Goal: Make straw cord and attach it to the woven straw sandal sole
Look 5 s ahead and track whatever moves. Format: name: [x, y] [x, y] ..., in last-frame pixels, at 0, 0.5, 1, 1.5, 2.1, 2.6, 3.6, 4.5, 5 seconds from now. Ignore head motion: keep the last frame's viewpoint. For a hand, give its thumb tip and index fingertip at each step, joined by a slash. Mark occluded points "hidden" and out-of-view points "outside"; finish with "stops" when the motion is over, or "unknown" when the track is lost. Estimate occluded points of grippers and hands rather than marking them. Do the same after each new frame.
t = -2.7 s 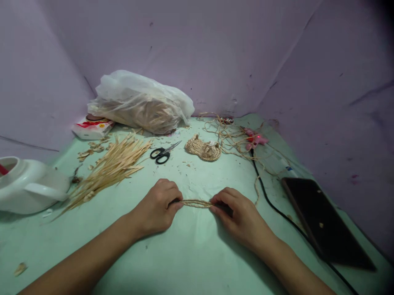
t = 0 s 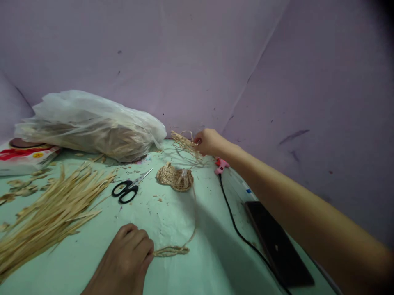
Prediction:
twisted straw cord: [171, 252] [169, 253] [169, 252] [169, 252] [168, 252] [166, 242] [166, 242] [163, 242] [163, 243]
pink hot glue gun: [221, 165] [219, 161] [222, 159] [211, 157] [228, 173] [217, 219] [202, 219] [194, 226] [203, 237]
left hand: [149, 250]/[152, 262] [147, 247]/[150, 262] [146, 248]/[149, 261] [146, 248]/[149, 261] [147, 251]/[149, 264] [145, 246]/[148, 254] stops
right hand: [199, 150]/[198, 150] [214, 165]/[221, 169] [217, 159]/[222, 158] [196, 173]/[202, 169] [208, 189]/[211, 184] [204, 237]/[208, 239] [187, 235]/[191, 239] [181, 235]/[179, 230] [189, 250]/[188, 256]

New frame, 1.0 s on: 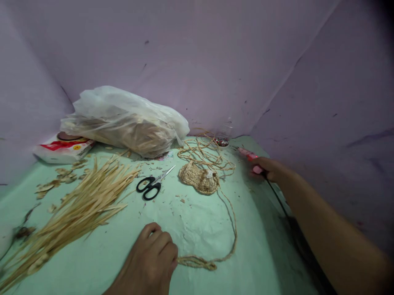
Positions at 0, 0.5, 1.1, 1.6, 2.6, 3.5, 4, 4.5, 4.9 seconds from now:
twisted straw cord: [195, 262] [195, 262] [194, 262] [191, 249] [191, 249] [188, 249] [188, 250] [177, 250] [176, 252]
pink hot glue gun: [253, 160] [241, 158] [268, 180] [252, 234] [231, 231] [220, 235] [234, 254] [230, 259] [231, 260]
left hand: [170, 252]/[173, 267] [170, 251]/[173, 267] [172, 257]/[174, 271] [169, 250]/[172, 258] [170, 250]/[173, 256] [167, 250]/[171, 257] stops
right hand: [247, 160]/[254, 159] [223, 174]/[230, 170] [242, 197]/[244, 191] [238, 255]/[240, 256] [215, 247]/[219, 252] [208, 245]/[204, 237] [220, 268]/[217, 272] [223, 274]/[228, 294] [223, 276]/outside

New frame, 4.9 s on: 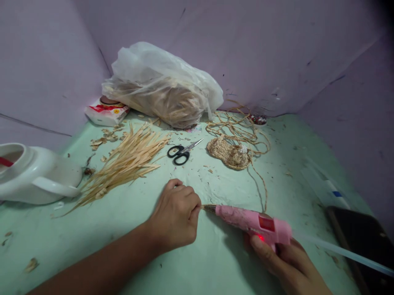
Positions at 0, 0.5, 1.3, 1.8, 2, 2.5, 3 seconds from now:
twisted straw cord: [204, 208] [204, 208] [205, 208] [206, 208] [206, 208] [211, 209] [214, 211]
pink hot glue gun: [257, 226] [258, 226] [258, 226] [260, 226] [263, 226] [270, 229] [275, 231]
right hand: [250, 236]/[253, 252] [250, 235]/[255, 254] [250, 233]/[268, 265] [252, 233]/[263, 260] [254, 234]/[267, 263] [262, 238]/[271, 263] [267, 239]/[277, 265]

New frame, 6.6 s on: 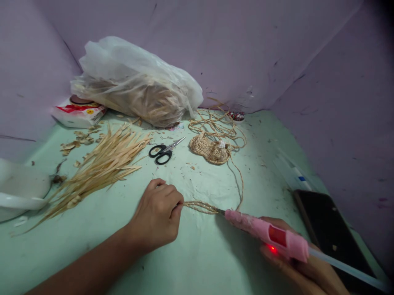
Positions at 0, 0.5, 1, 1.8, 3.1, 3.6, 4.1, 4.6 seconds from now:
twisted straw cord: [200, 207] [201, 206] [200, 207] [199, 206] [196, 204] [188, 204] [189, 203] [199, 205]
pink hot glue gun: [270, 235] [294, 230] [263, 142] [255, 147] stops
right hand: [263, 245]/[252, 229] [283, 232]/[274, 224] [252, 143]/[252, 135] [211, 219]/[210, 202] [208, 208]/[203, 204] [195, 205]/[191, 204] [196, 205]/[194, 201] [217, 213]/[214, 203]

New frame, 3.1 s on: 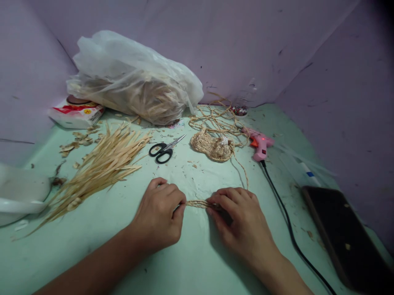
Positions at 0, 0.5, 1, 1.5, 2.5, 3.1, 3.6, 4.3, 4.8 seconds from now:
right hand: [212, 208]/[206, 204] [198, 205]/[194, 204] [199, 205]/[196, 201] [222, 212]/[218, 202] [224, 212]/[219, 203] [225, 206]/[218, 207] [234, 202]/[232, 187] [200, 207]/[195, 200] [199, 206]/[195, 204]

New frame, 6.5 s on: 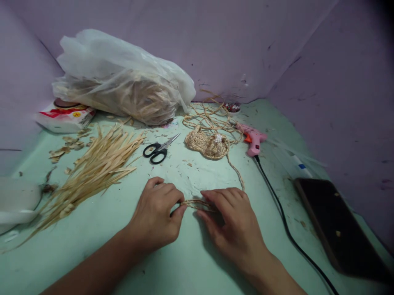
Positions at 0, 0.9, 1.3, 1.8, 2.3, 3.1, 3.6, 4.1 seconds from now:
twisted straw cord: [195, 204] [193, 202] [196, 203] [195, 204] [193, 209] [197, 210] [201, 212] [204, 212]
right hand: [202, 210]/[201, 196] [204, 202]/[198, 190] [211, 208]/[207, 192] [205, 218]/[199, 206] [205, 222]/[198, 215] [209, 219]/[200, 219] [209, 220]/[219, 230] [261, 192]/[256, 190]

